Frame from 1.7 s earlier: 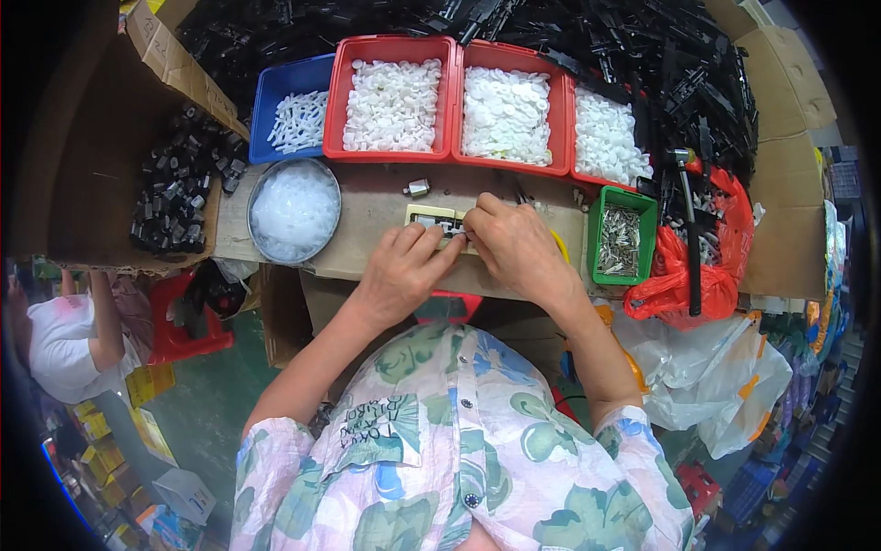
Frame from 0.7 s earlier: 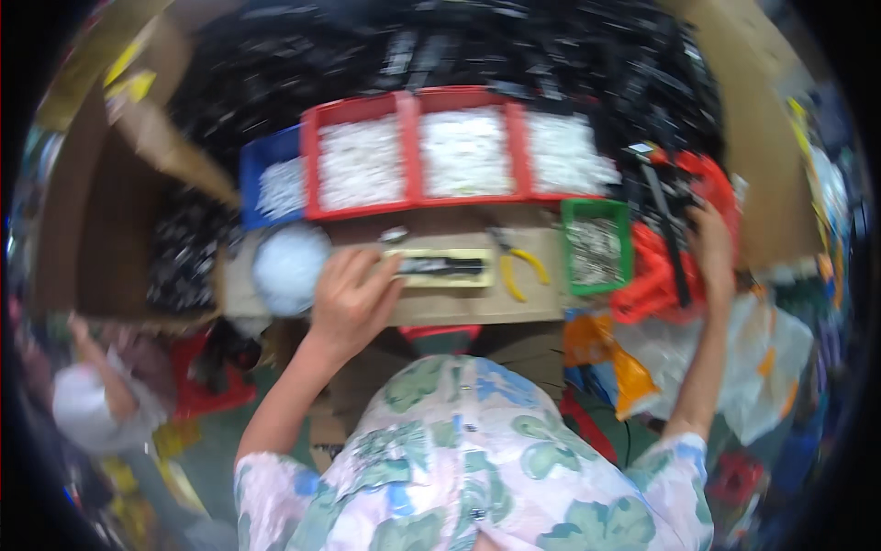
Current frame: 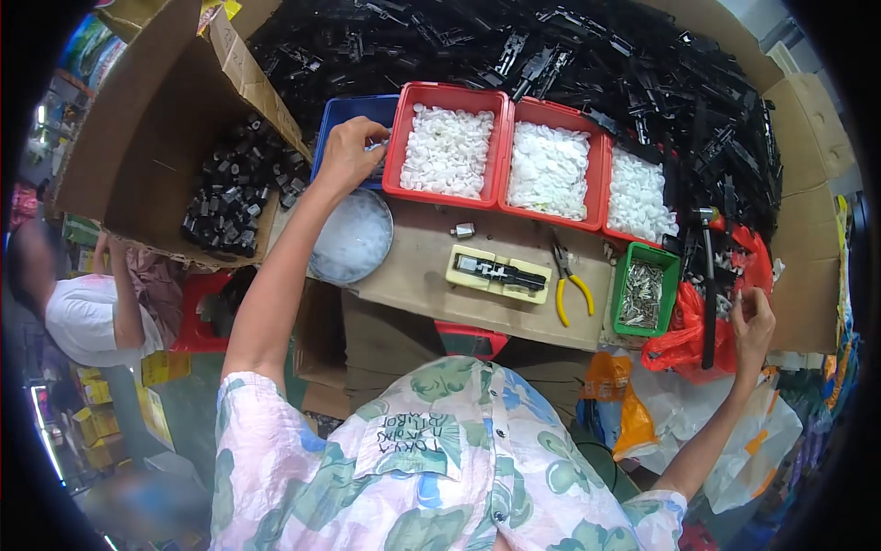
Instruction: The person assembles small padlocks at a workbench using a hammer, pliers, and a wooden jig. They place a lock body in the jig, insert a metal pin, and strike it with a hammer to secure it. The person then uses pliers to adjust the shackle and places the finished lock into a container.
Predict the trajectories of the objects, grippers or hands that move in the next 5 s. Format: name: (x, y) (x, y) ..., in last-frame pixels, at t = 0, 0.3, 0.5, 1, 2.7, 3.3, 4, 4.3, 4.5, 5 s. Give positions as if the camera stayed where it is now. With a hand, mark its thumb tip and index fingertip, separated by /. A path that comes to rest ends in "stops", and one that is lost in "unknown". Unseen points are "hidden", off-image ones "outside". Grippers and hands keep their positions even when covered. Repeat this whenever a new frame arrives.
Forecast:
white plastic peg: (374, 143) (355, 134) (347, 178) (374, 200) (504, 274) (502, 273) (508, 272) (511, 275) (509, 273) hidden
slim grey slider piece: hidden hidden (734, 292) (681, 290) (534, 283) stops
left hand: (386, 147)/(386, 134) (358, 145)/(358, 132) (345, 187)/(343, 170) (362, 208)/(362, 191) (493, 267)/(494, 267) (497, 280)/(493, 270) (499, 282)/(506, 264) stops
right hand: (742, 301)/(745, 297) (746, 300)/(752, 282) (741, 292)/(745, 279) (686, 293)/(693, 277) (545, 293)/(542, 281) (543, 288)/(543, 280) (543, 281)/(543, 277) (539, 283)/(546, 278) (535, 285)/(547, 281) (677, 269)/(689, 267)

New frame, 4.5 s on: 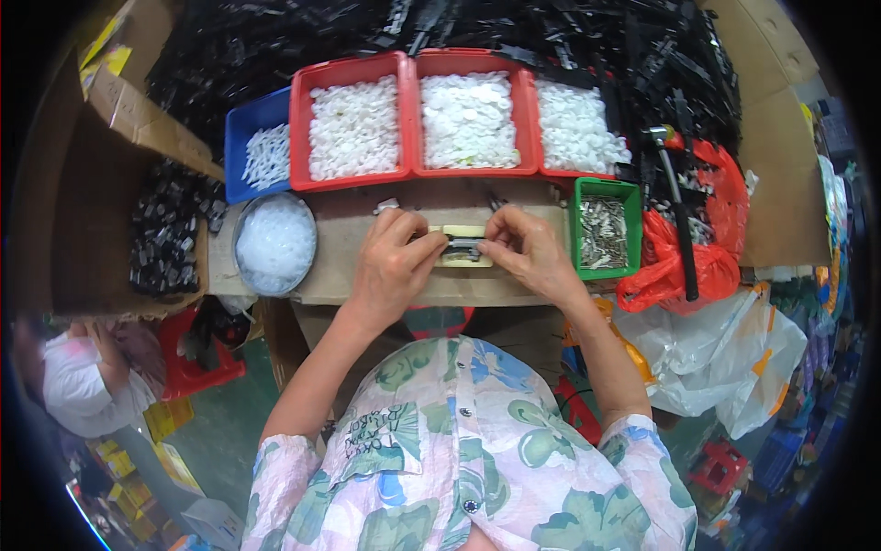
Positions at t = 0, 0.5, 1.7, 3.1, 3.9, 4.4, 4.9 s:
small hammer with black handle: (680, 211) (680, 211) (680, 211) (648, 199) (534, 288) (514, 282) (461, 273)
left hand: (439, 249)/(440, 238) (439, 249)/(439, 237) (388, 239)/(390, 230) (438, 265)/(443, 246) (444, 264)/(444, 245) (449, 273)/(448, 244) (460, 291)/(460, 263)
right hand: (481, 247)/(494, 239) (638, 198)/(650, 193) (467, 258)/(470, 226) (645, 208)/(648, 192) (531, 286)/(528, 247) (518, 281)/(515, 243) (474, 276)/(463, 235)

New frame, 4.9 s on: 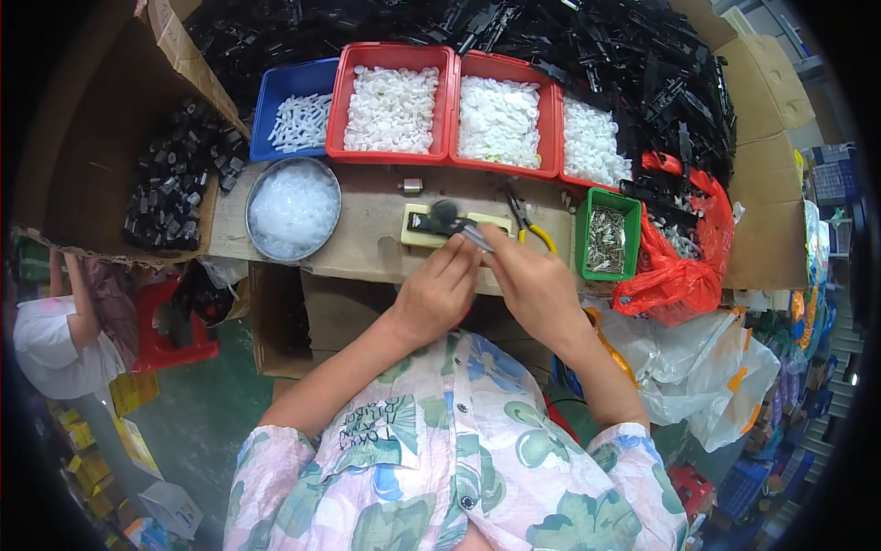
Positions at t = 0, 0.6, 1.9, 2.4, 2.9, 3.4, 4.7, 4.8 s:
small hammer with black handle: (493, 251) (504, 250) (657, 215) stops
yellow-handled pliers: (526, 229) (526, 229) (541, 234) (526, 274) (518, 285) (529, 232) stops
long black plastic housing: (457, 230) (457, 230) (454, 235) (474, 252) (444, 306) hidden hidden hidden
black plastic cover: (457, 225) (457, 225) (462, 231) (482, 248) (449, 301) hidden hidden hidden
long black plastic housing: hidden hidden hidden hidden hidden hidden (398, 43) (434, 151)
small silver motor: (412, 186) (412, 186) (412, 186) (412, 186) (412, 186) (412, 186) (388, 197) (390, 197)
left hand: (470, 278)/(475, 251) (463, 274)/(472, 252) (470, 248)/(458, 213) (483, 263)/(474, 250) (466, 277)/(476, 301) (332, 322)/(325, 305) (386, 212)/(392, 184) (389, 213)/(394, 184)
right hand: (493, 262)/(490, 221) (501, 256)/(503, 232) (543, 263)/(543, 250) (525, 289)/(529, 284) (523, 306)/(521, 289) (531, 269)/(538, 251) (426, 61)/(421, 49) (454, 159)/(448, 146)

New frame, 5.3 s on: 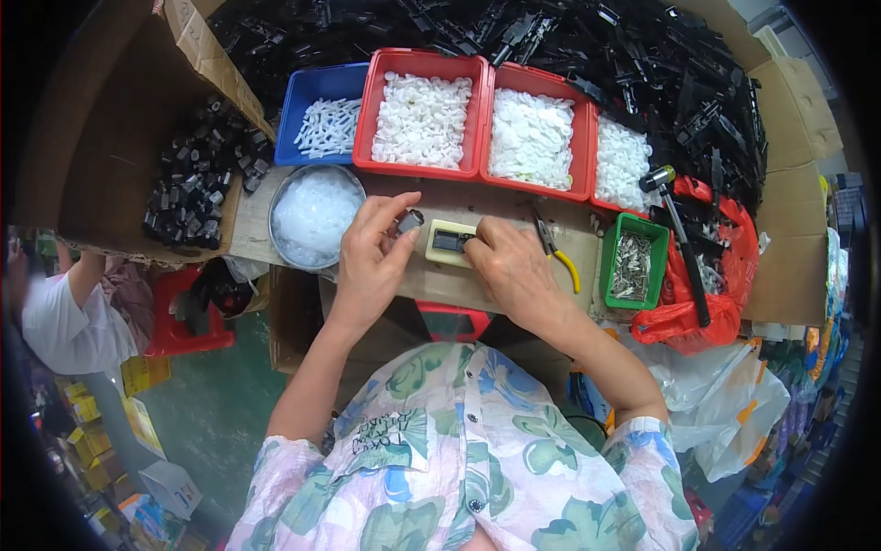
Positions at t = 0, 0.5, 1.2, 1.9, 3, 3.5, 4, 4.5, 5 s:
small silver motor: (409, 220) (435, 235) (450, 240) stops
small white plastic gear: hidden hidden hidden hidden (515, 244) (543, 283) (542, 283) (524, 283) (472, 248)
thin metal pin: hidden hidden hidden hidden (624, 262) (554, 282) (548, 280) (528, 284) (473, 247)
left hand: (414, 235)/(418, 202) (437, 229)/(427, 219) (441, 235)/(435, 234) (446, 157)/(449, 144) (505, 245)/(505, 230) (533, 278)/(536, 272) (528, 277)/(532, 272) (522, 291)/(525, 267) (454, 273)/(458, 243)
right hand: (481, 264)/(478, 259) (453, 263)/(461, 238) (460, 256)/(461, 234) (631, 280)/(635, 271) (629, 264)/(634, 261) (559, 282)/(560, 276) (550, 283)/(557, 276) (530, 289)/(536, 281) (482, 249)/(487, 241)

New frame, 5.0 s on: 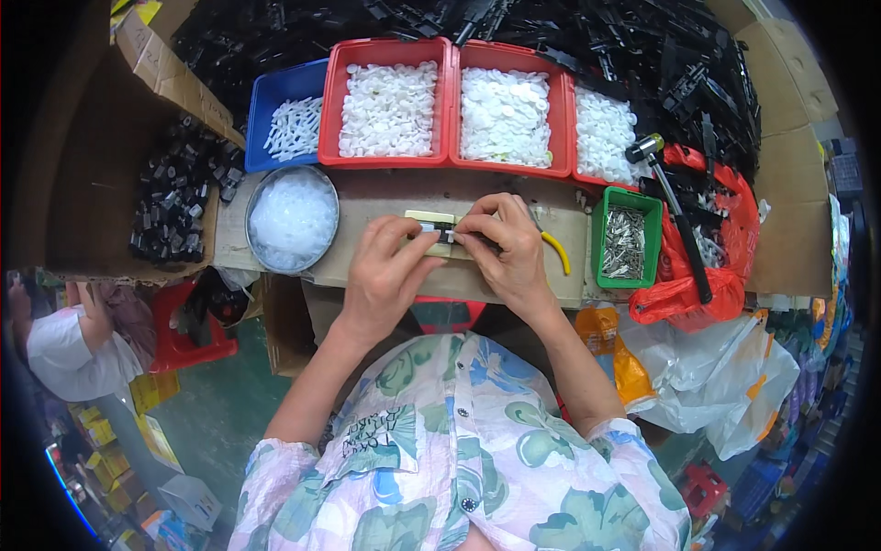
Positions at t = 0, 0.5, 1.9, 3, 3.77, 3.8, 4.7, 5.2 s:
small white plastic gear: hidden hidden hidden (503, 220) (496, 230) (494, 230) (482, 239) (465, 236)
thin metal pin: hidden hidden (621, 243) (503, 228) (496, 236) (495, 236) (481, 244) (468, 242)
left hand: (435, 264)/(434, 233) (438, 270)/(444, 240) (500, 174)/(496, 161) (486, 225)/(496, 211) (482, 236)/(491, 222) (482, 236)/(491, 222) (471, 255)/(474, 226) (465, 258)/(463, 229)
right hand: (461, 236)/(465, 227) (457, 233)/(461, 226) (624, 247)/(627, 243) (506, 233)/(513, 236) (497, 242)/(505, 242) (495, 243)/(504, 242) (492, 246)/(494, 239) (476, 246)/(476, 238)

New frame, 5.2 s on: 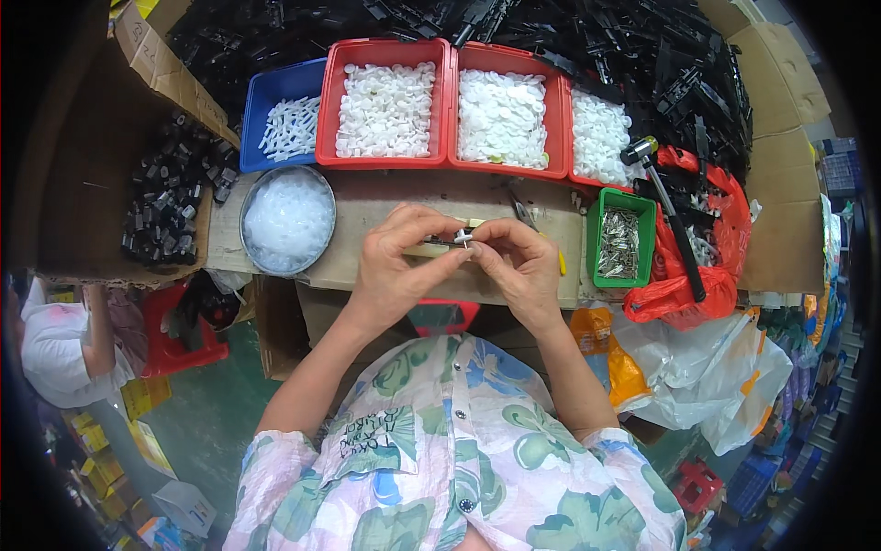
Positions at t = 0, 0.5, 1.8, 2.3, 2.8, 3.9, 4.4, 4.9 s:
small white plastic gear: hidden hidden hidden hidden hidden (522, 225) (489, 242) (456, 240)
thin metal pin: hidden hidden hidden (618, 237) (622, 236) (524, 229) (493, 244) (457, 241)
left hand: (463, 259)/(461, 229) (462, 260)/(464, 234) (505, 161)/(514, 147) (503, 152)/(511, 142) (501, 138)/(502, 133) (504, 234)/(511, 216) (488, 261)/(489, 232) (445, 269)/(446, 244)
right hand: (473, 247)/(473, 239) (484, 253)/(484, 243) (619, 239)/(624, 237) (621, 242)/(626, 239) (624, 241)/(628, 235) (525, 240)/(536, 225) (500, 249)/(505, 242) (468, 245)/(471, 235)

